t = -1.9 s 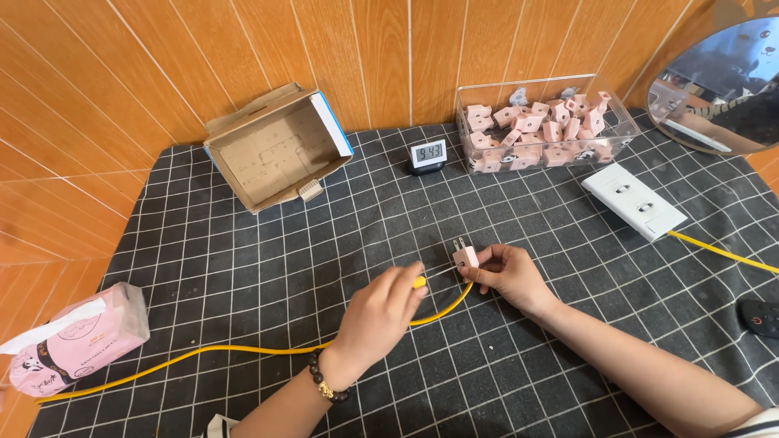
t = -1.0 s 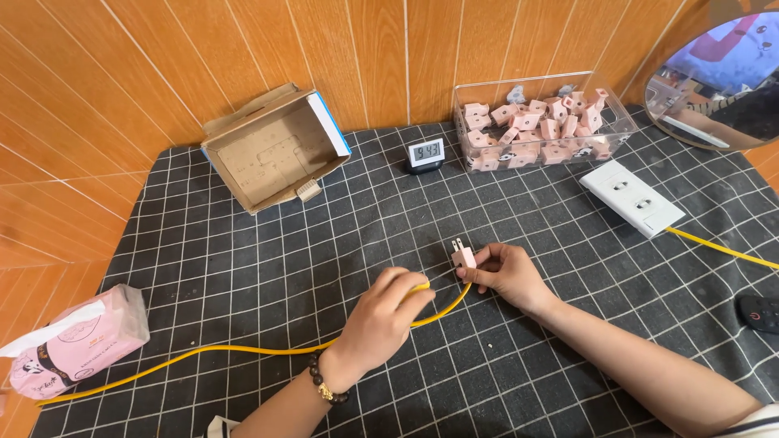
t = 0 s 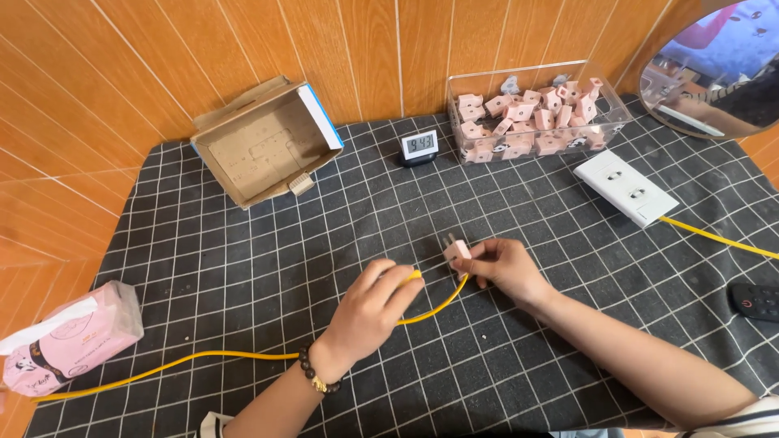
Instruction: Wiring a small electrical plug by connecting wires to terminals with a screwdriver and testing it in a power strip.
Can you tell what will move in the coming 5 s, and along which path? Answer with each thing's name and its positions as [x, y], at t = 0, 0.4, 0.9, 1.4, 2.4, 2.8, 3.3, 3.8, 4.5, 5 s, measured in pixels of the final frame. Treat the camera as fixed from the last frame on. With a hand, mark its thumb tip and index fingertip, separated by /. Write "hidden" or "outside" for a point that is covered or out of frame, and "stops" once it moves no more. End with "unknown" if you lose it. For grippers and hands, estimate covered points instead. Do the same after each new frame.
yellow-handled screwdriver: [415, 275] [420, 263] [401, 261] [420, 281] [408, 276] [408, 271] [403, 269] [415, 274] [411, 269] [376, 246]
pink plug with yellow cord: [458, 252] [468, 244] [471, 230] [472, 228] [469, 246] stops
left hand: [409, 283]/[423, 280] [406, 277]/[419, 265] [404, 279]/[408, 251] [411, 285]/[437, 292] [410, 284]/[414, 276] [407, 281]/[419, 262] [403, 269]/[409, 266] [412, 287]/[425, 281] [403, 284]/[419, 276] [365, 255]/[378, 239]
right hand: [455, 266]/[463, 263] [460, 263]/[474, 251] [468, 246]/[467, 233] [478, 248]/[472, 236] [465, 264]/[477, 248] [461, 266]/[472, 249] stops

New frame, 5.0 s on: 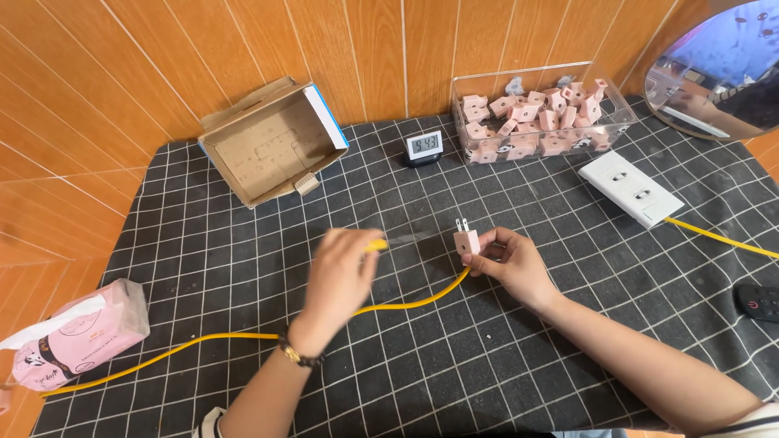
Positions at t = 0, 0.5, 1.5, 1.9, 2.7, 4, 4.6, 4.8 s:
yellow-handled screwdriver: [381, 245] [346, 254] stops
pink plug with yellow cord: [467, 243] [469, 242] [437, 290] [433, 286] stops
white power strip: [631, 189] [631, 189] [631, 189] [621, 188] [454, 287] stops
left hand: [371, 253]/[383, 237] [455, 368]/[471, 346] [427, 302]/[431, 282] [425, 297]/[428, 276] [432, 292]/[429, 271] [433, 326]/[429, 263] [432, 325]/[423, 249] [432, 323]/[429, 257]
right hand: [463, 260]/[471, 249] [479, 238]/[462, 231] [566, 190]/[618, 139] [600, 213]/[644, 211] [457, 326]/[445, 256] [461, 316]/[444, 247] [461, 316]/[449, 241] [460, 314]/[440, 262]

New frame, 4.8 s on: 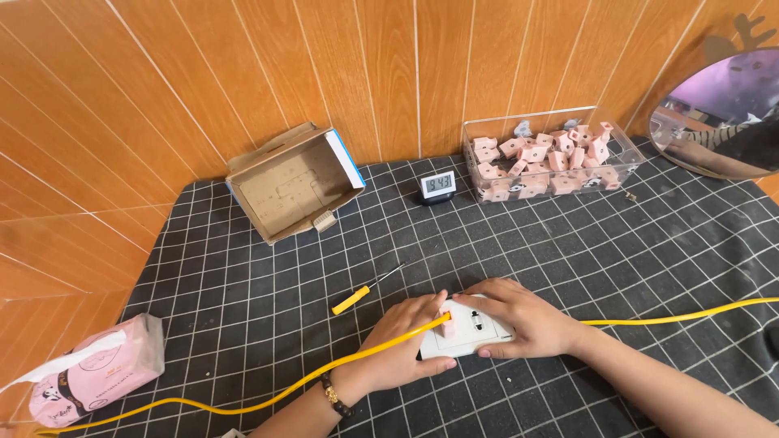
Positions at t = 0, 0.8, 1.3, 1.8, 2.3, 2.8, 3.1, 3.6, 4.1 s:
right hand: [479, 355]/[457, 299] [480, 355]/[460, 284] [480, 357]/[466, 277] [479, 355]/[456, 300] [479, 355]/[460, 284] [479, 353]/[462, 279] [478, 354]/[455, 300] [477, 353]/[459, 281] [474, 348]/[453, 281]

